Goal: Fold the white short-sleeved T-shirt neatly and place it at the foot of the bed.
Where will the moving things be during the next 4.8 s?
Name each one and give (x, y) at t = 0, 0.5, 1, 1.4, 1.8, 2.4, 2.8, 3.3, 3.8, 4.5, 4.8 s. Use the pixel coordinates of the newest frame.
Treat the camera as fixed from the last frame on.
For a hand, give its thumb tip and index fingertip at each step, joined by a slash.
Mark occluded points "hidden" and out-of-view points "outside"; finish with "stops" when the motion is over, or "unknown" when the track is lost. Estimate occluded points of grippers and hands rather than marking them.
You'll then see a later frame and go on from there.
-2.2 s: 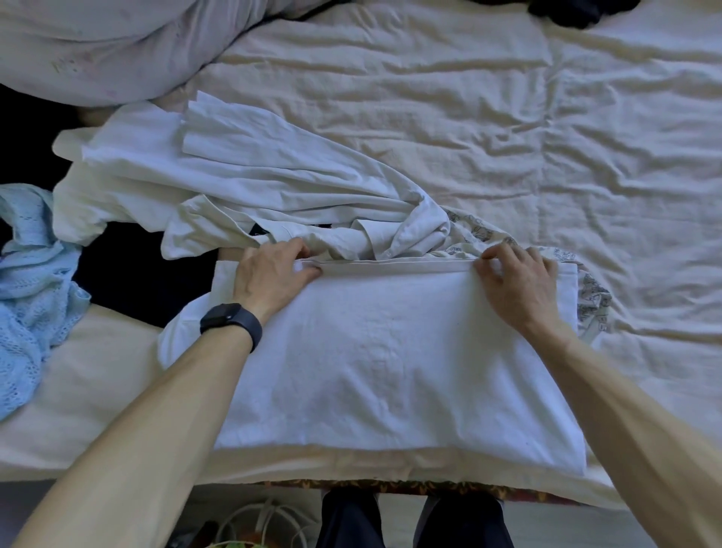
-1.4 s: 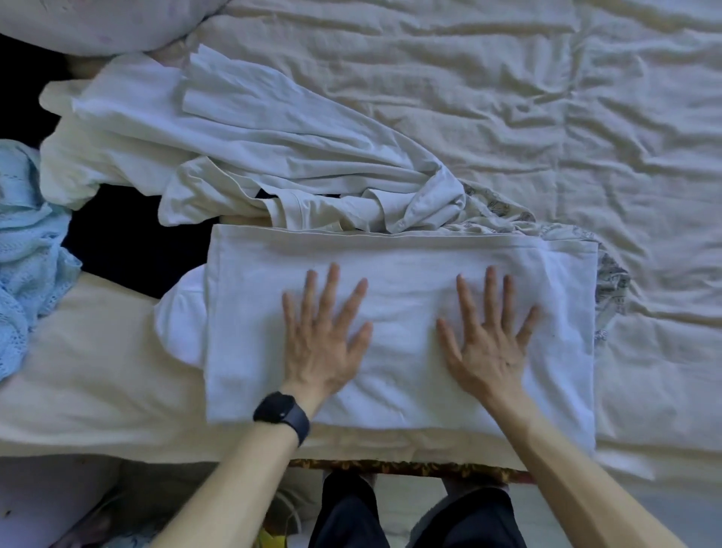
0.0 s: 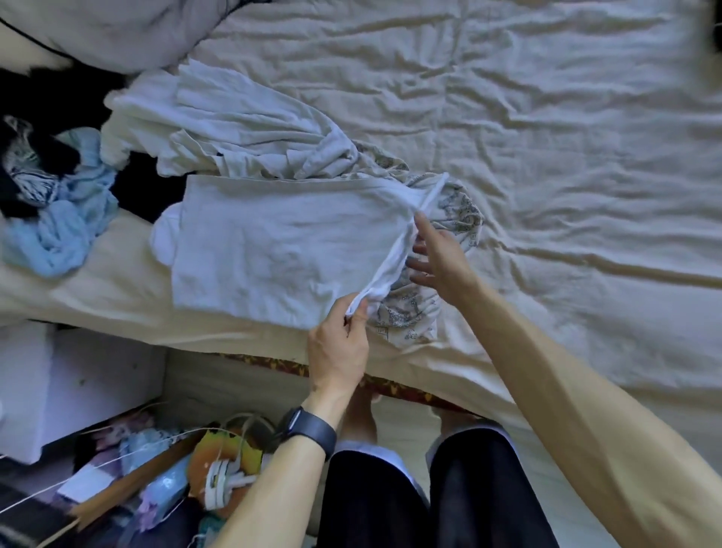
plain white T-shirt: (296, 249) (294, 250) (222, 254) (221, 251) (202, 256) (212, 242) (210, 240) (231, 243) (233, 249) (235, 251) (240, 238)
left hand: (361, 299)/(362, 292) (375, 313)/(377, 301) (207, 295)/(210, 298) (167, 297)/(178, 296) (159, 298)/(166, 301) (172, 296)/(175, 299) (178, 238)/(171, 226) (262, 182)/(267, 169) (292, 185)/(277, 181) (261, 207)/(264, 183) (213, 303)/(217, 269)
right hand: (412, 211)/(410, 241) (413, 231)/(420, 233) (276, 202)/(286, 171) (209, 211)/(227, 185) (188, 208)/(212, 190) (194, 212)/(208, 208) (260, 249)/(285, 255) (258, 296)/(283, 306) (263, 311)/(273, 323) (273, 307)/(285, 314) (265, 301)/(289, 298)

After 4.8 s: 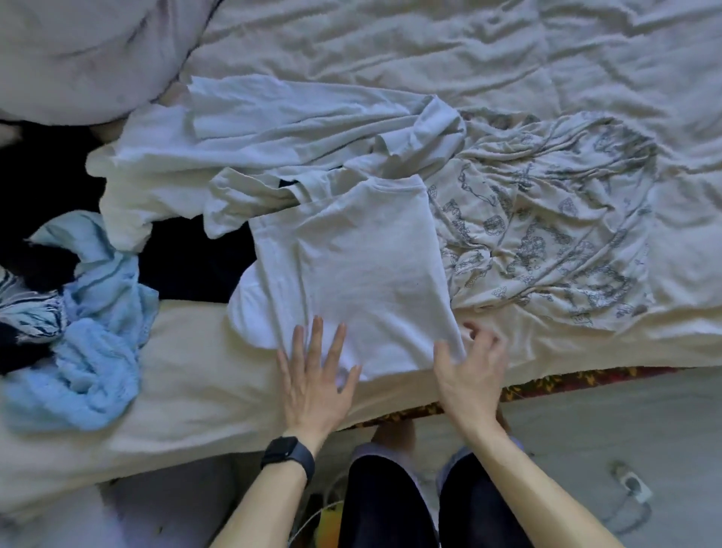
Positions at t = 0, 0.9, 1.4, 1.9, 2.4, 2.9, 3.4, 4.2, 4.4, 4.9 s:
plain white T-shirt: (359, 277) (357, 286) (359, 300) (415, 399) (401, 371) (395, 330) (397, 334) (408, 335) (410, 333) (396, 338)
left hand: (356, 369)/(338, 326) (318, 367)/(291, 372) (310, 389)/(308, 389) (358, 498)/(347, 479) (320, 402)/(323, 402) (306, 320)/(308, 338) (311, 333)/(312, 338) (420, 341)/(414, 304) (414, 353)/(388, 307) (324, 358)/(297, 359)
right hand: (441, 340)/(464, 325) (443, 349)/(465, 341) (450, 349)/(457, 347) (513, 456)/(519, 434) (495, 347)/(497, 360) (466, 274)/(477, 292) (470, 328)/(482, 347) (433, 309)/(436, 275) (439, 322)/(454, 281) (466, 328)/(495, 323)

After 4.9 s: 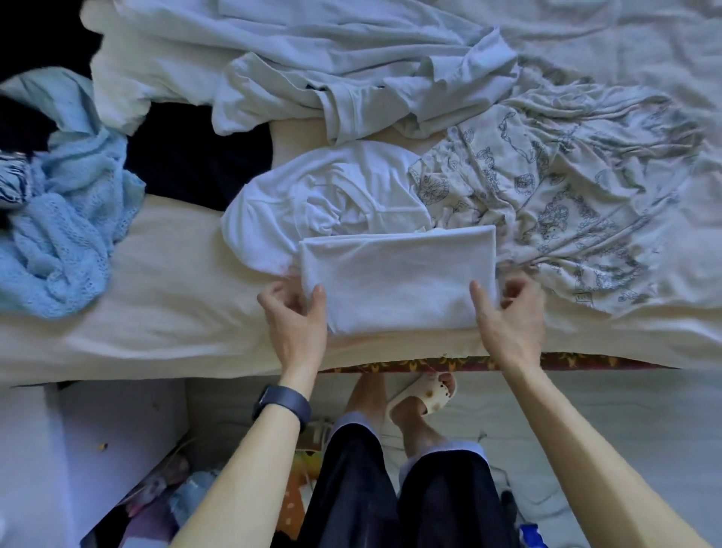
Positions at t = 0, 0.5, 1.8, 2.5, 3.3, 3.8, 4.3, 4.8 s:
plain white T-shirt: (399, 280) (402, 285) hidden hidden hidden outside outside outside
left hand: (320, 287)/(289, 284) (328, 289)/(328, 280) unknown
right hand: (473, 282)/(501, 285) (474, 270)/(469, 279) unknown

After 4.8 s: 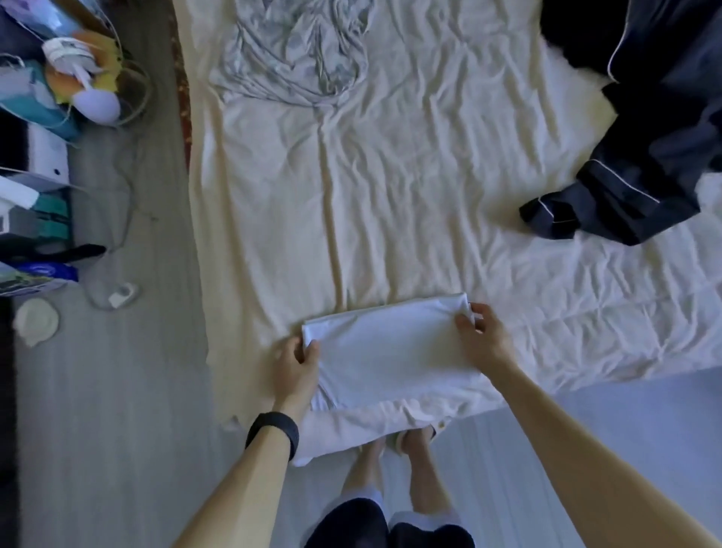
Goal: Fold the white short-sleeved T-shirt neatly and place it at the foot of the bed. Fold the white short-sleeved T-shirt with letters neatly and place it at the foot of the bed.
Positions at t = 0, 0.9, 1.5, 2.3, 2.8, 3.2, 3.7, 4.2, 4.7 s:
plain white T-shirt: (390, 353) (382, 351) (410, 349) stops
left hand: (311, 341)/(312, 353) (339, 379)/(327, 339) outside unknown
right hand: (461, 310)/(462, 307) (415, 346)/(417, 310) outside unknown

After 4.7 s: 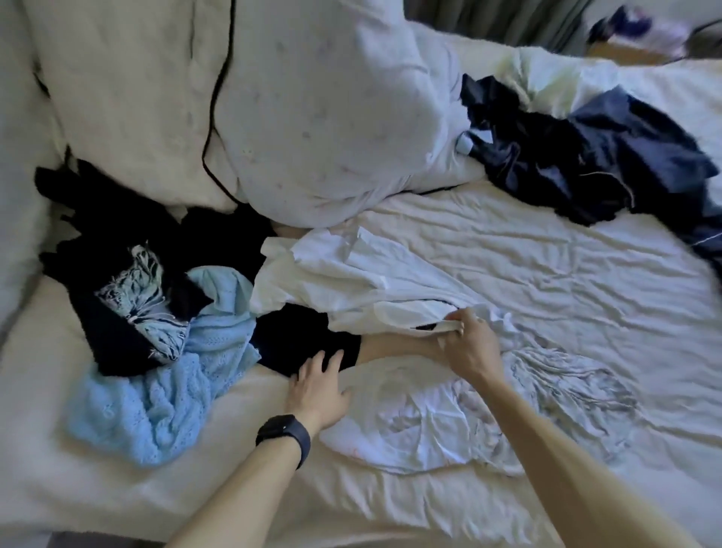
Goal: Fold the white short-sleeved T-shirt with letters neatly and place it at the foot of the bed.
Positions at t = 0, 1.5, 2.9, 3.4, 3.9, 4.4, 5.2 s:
white T-shirt with ACHOCK lettering: (367, 282) outside outside outside (557, 429) (565, 522) outside
left hand: (351, 384)/(339, 345) outside unknown

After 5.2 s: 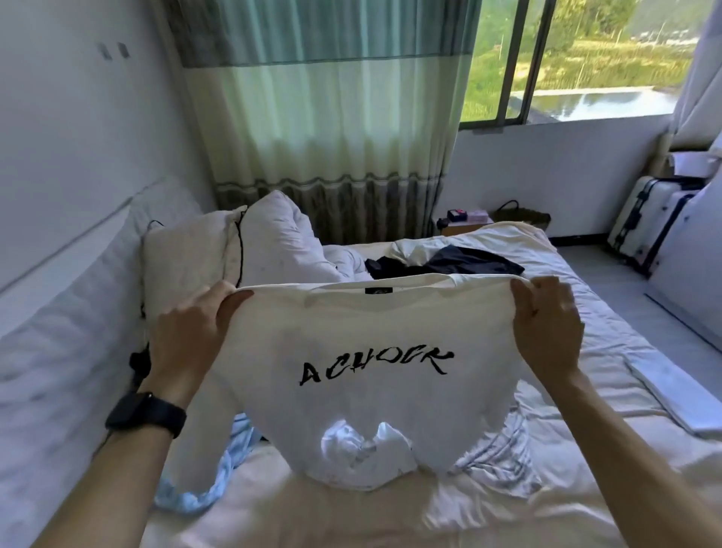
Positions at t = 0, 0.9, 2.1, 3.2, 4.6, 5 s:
white T-shirt with ACHOCK lettering: (370, 384) (352, 406) (353, 414) (386, 388) (413, 381) (373, 409)
left hand: (241, 295)/(232, 298) (278, 312)/(262, 327) (314, 357)/(308, 357) (437, 366)/(431, 354) (445, 336)/(446, 336) (356, 381)/(371, 375)
right hand: (518, 283)/(532, 294) (435, 312)/(446, 318) (390, 346)/(396, 352) (463, 358)/(470, 371) (458, 373)/(463, 372) (399, 414)/(402, 407)

